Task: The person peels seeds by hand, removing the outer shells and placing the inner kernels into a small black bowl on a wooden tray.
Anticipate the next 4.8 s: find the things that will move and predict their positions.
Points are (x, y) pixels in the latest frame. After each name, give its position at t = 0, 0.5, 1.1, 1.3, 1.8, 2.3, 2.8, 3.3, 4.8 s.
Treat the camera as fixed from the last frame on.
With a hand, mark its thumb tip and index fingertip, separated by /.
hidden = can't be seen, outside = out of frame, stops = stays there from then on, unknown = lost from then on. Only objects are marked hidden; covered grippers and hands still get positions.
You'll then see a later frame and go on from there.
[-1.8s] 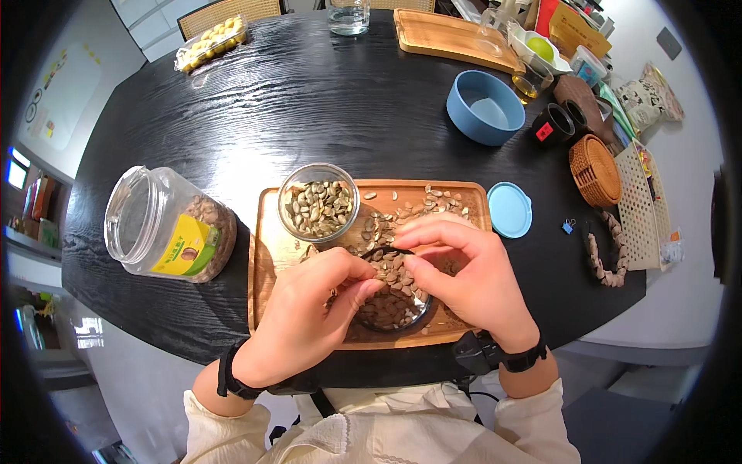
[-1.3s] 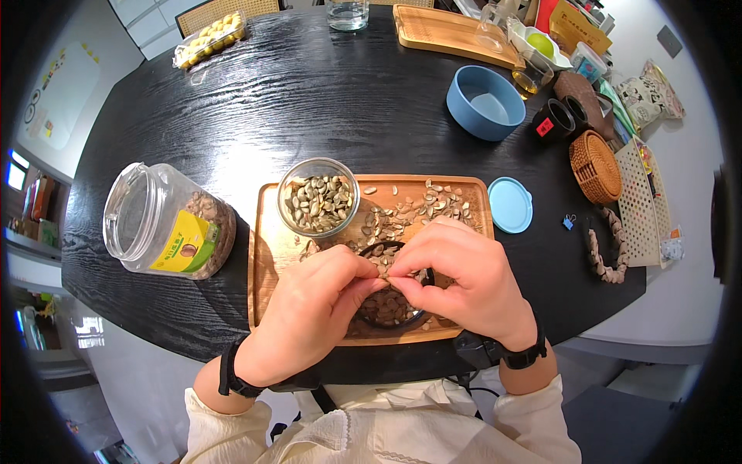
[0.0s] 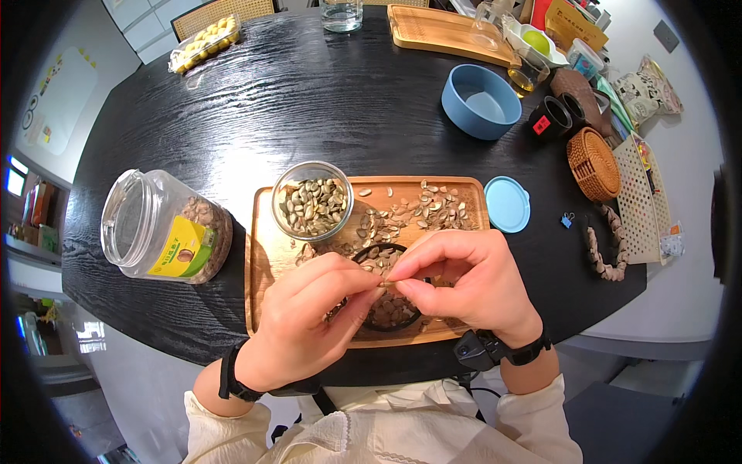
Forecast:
pumpkin seed: (385, 282) (391, 274) (382, 275) (382, 277) (378, 280) (381, 275) (375, 269) (368, 263) hidden
left hand: (367, 292)/(373, 284) (367, 294)/(382, 283) (366, 288)/(371, 269) (371, 290)/(373, 272) (357, 294)/(375, 270) (373, 290)/(374, 271) (365, 277)/(367, 270) (359, 271)/(364, 267) (385, 335)/(388, 278)
right hand: (400, 290)/(390, 271) (401, 271)/(392, 261) (396, 286)/(392, 269) (396, 285)/(393, 270) (388, 289)/(394, 280) (392, 285)/(394, 270) (392, 221)/(395, 209) (376, 271)/(362, 250) (404, 309)/(387, 312)

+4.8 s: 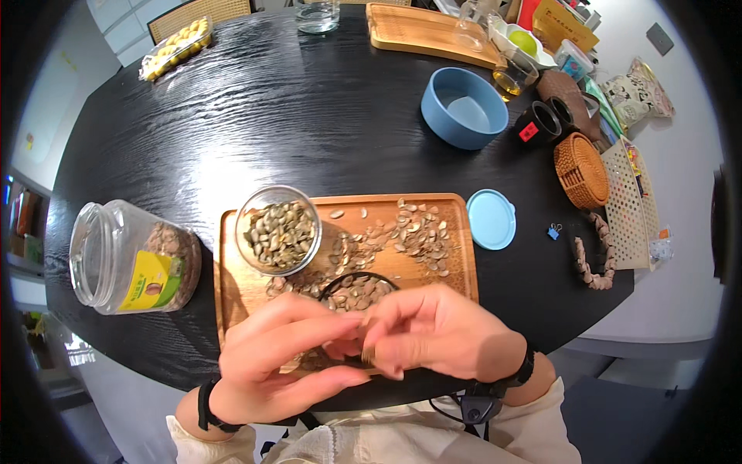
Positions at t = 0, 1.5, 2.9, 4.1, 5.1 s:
left hand: (360, 370)/(359, 317) (342, 325)/(358, 306) (281, 312)/(287, 295) (250, 249)/(245, 246) (343, 313)/(343, 298)
right hand: (378, 348)/(361, 349) (359, 312)/(345, 315) (363, 291)/(347, 313) (415, 263)/(418, 254) (363, 305)/(371, 293)

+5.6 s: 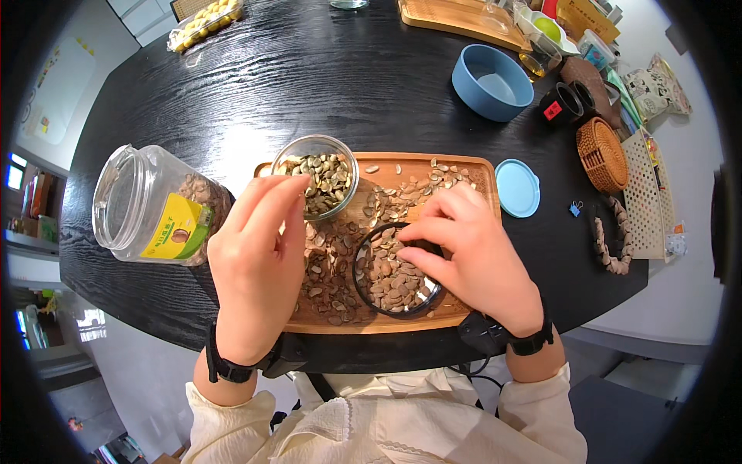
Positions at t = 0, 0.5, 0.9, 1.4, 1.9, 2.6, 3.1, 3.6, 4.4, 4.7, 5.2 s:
pumpkin seed: hidden hidden hidden hidden hidden hidden (394, 258) (388, 256) (396, 261) (399, 269) (400, 274)
left hand: (298, 201)/(305, 185) (375, 274)/(389, 258) (376, 271)/(388, 254) (379, 265)/(378, 258) (375, 263)/(376, 256) (299, 205)/(306, 181) (379, 263)/(379, 254) (377, 264)/(377, 257) (390, 285)/(397, 268) (385, 279)/(399, 276) (385, 277)/(396, 282)
right hand: (409, 256)/(413, 244) (410, 273)/(411, 257) (413, 270)/(416, 256) (417, 267)/(411, 248) (408, 266)/(409, 254) (419, 251)/(423, 234) (410, 257)/(405, 244) (401, 259)/(396, 244) (404, 268)/(401, 254) (406, 276)/(400, 262) (409, 278)/(399, 262)

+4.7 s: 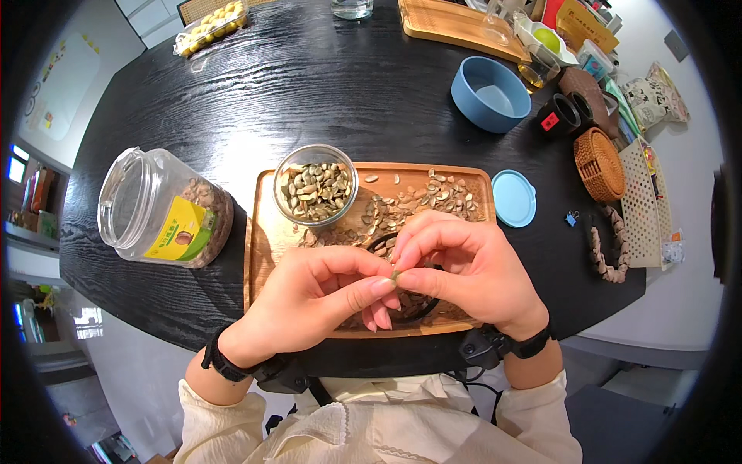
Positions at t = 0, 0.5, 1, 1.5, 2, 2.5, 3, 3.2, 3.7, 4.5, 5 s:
left hand: (381, 285)/(395, 282) (381, 283)/(392, 288) (333, 253)/(338, 244) (341, 266)/(334, 259) (359, 273)/(358, 259) (381, 279)/(385, 264) (295, 218)/(298, 195) (309, 233)/(325, 208) (355, 262)/(374, 240) (294, 205)/(287, 186) (319, 222)/(311, 178)
right hand: (401, 283)/(396, 269) (404, 284)/(395, 269) (409, 217)/(401, 201) (403, 216)/(397, 201) (410, 258)/(414, 250) (401, 276)/(397, 263) (431, 258)/(429, 250) (430, 257)/(418, 240) (427, 251)/(423, 240) (442, 258)/(434, 242) (432, 258)/(424, 246)

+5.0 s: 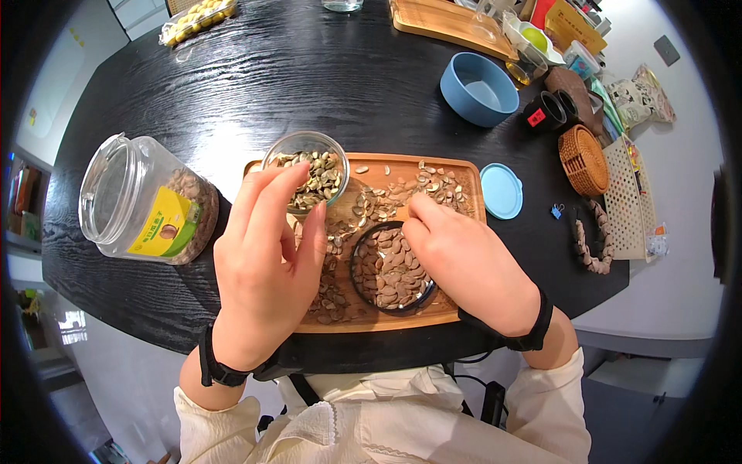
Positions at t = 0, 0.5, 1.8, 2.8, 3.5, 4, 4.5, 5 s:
left hand: (311, 212)/(305, 165) (376, 272)/(373, 246) (388, 462)/outside (366, 277)/(361, 249) (371, 260)/(375, 244) (371, 266)/(373, 236) (345, 251)/(341, 243) (358, 267)/(371, 245)
right hand: (423, 249)/(415, 237) (393, 251)/(391, 241) (440, 239)/(442, 235) (410, 257)/(406, 237) (392, 265)/(396, 244) (381, 264)/(385, 243) (392, 249)/(392, 228) (393, 250)/(384, 233)

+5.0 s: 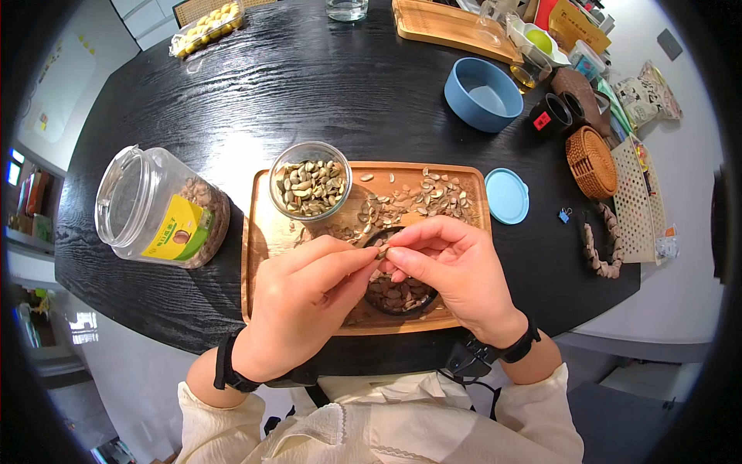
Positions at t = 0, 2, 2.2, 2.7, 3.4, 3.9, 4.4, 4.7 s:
left hand: (362, 272)/(374, 251) (279, 213)/(295, 190) (288, 202)/(296, 176) (350, 265)/(358, 248) (320, 270)/(330, 257) (348, 275)/(354, 253) (374, 274)/(372, 267) (376, 275)/(375, 268)
right hand: (396, 256)/(387, 240) (415, 264)/(414, 253) (409, 265)/(407, 254) (400, 260)/(405, 254) (403, 254)/(402, 238) (409, 253)/(413, 242) (398, 273)/(396, 263) (404, 271)/(400, 253)

